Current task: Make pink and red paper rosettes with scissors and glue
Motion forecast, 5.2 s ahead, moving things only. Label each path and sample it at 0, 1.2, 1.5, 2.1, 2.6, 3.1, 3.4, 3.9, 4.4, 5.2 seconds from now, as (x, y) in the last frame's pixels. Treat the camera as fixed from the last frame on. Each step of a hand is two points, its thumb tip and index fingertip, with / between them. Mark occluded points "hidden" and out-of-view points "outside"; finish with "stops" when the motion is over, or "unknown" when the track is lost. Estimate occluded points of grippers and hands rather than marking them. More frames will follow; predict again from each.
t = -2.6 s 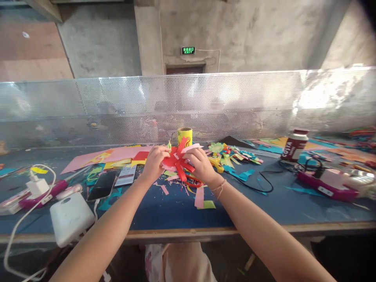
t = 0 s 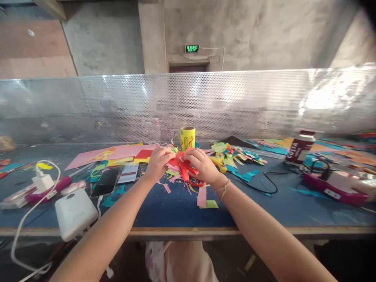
pink and red paper rosette: (180, 164) (181, 164) (180, 163) (180, 153) (172, 149) (172, 150) (173, 150) (178, 153) (176, 161) (176, 162)
small yellow-green glue tube: (175, 150) (175, 151) (171, 153) (165, 156) (158, 152) (158, 151) (158, 151) (162, 154) (165, 154) (166, 153)
left hand: (171, 157)/(176, 158) (171, 157)/(176, 159) (172, 157)/(175, 158) (179, 158)/(174, 151) (170, 152)/(166, 149) (170, 153)/(167, 148) (170, 153)/(167, 149) (174, 156)/(172, 153) (169, 156)/(172, 156) (171, 155)/(172, 156)
right hand: (188, 165)/(182, 162) (186, 165)/(182, 162) (185, 164)/(184, 161) (183, 157)/(187, 155) (183, 166)/(183, 160) (186, 163)/(184, 159) (185, 162)/(184, 158) (182, 159)/(183, 157) (184, 161)/(183, 156) (182, 164)/(178, 160)

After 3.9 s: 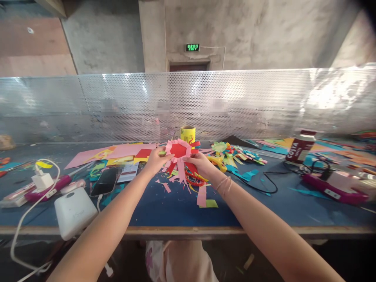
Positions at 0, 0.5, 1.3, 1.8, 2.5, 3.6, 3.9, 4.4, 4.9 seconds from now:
pink and red paper rosette: (178, 152) (176, 160) (175, 161) (184, 143) (176, 153) (175, 176) (173, 177) (173, 179) (172, 181)
small yellow-green glue tube: (162, 154) (165, 154) (165, 153) (169, 140) (162, 152) (153, 157) (152, 158) (152, 158) hidden
right hand: (182, 159)/(182, 156) (184, 161)/(183, 156) (182, 164)/(178, 159) (187, 151)/(188, 149) (187, 154)/(189, 152) (185, 169)/(185, 163) (184, 175)/(184, 172) (185, 176)/(185, 173) (184, 179)/(186, 176)

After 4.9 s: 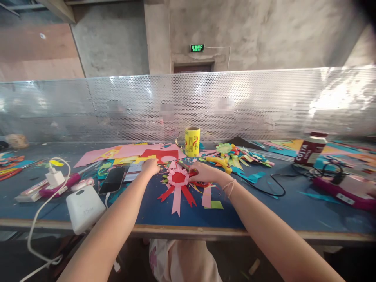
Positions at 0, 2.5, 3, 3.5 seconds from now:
pink paper sheet: (170, 153) (170, 150) (178, 122) (178, 166)
right hand: (189, 180)/(190, 177) (183, 149)/(179, 150) (202, 132)/(202, 129) (204, 156)/(200, 152)

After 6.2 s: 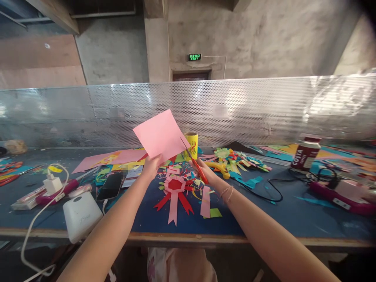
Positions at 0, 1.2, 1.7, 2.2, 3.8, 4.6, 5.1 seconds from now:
pink paper sheet: (161, 136) (160, 136) (163, 138) (164, 138) (171, 143) (173, 144) (175, 146)
left hand: (162, 155)/(160, 150) (161, 154)/(159, 150) (163, 155)/(162, 152) (165, 156)/(163, 152) (171, 162)/(170, 160) (174, 161)/(172, 161) (175, 164)/(172, 165)

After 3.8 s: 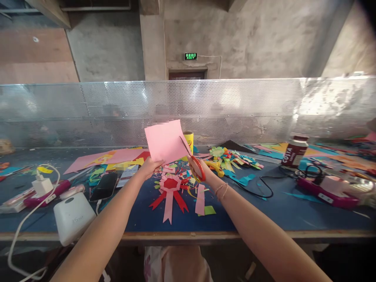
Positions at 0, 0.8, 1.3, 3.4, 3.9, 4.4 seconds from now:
pink paper sheet: (166, 142) (168, 143) (171, 145) (179, 157) (159, 147) (153, 159)
red and yellow scissors: (193, 158) (192, 158) (193, 158) hidden (206, 151) (198, 166)
left hand: (167, 161)/(165, 159) (169, 160)/(167, 160) (171, 163)/(168, 164) (176, 176)/(174, 168) (159, 159)/(157, 159) (157, 163)/(156, 160)

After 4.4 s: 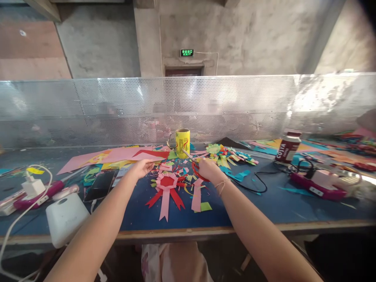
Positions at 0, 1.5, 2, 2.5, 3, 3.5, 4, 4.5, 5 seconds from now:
pink paper sheet: (149, 157) (139, 159) stops
red and yellow scissors: (194, 163) (193, 154) (192, 154) (192, 155) (190, 156) (180, 161) (178, 164) stops
narrow pink paper strip: hidden (176, 166) (174, 161) (172, 162) (173, 160) (165, 157) (160, 153) (164, 153) (167, 153)
left hand: (153, 161)/(153, 158) (156, 149)/(163, 152) (160, 152)/(167, 155) (160, 153)/(161, 157) (171, 160)/(171, 160) (165, 157)/(165, 155) (158, 155)/(160, 153) (161, 157)/(160, 154) (163, 158)/(160, 156)
right hand: (198, 168)/(198, 166) (183, 164)/(188, 160) unknown

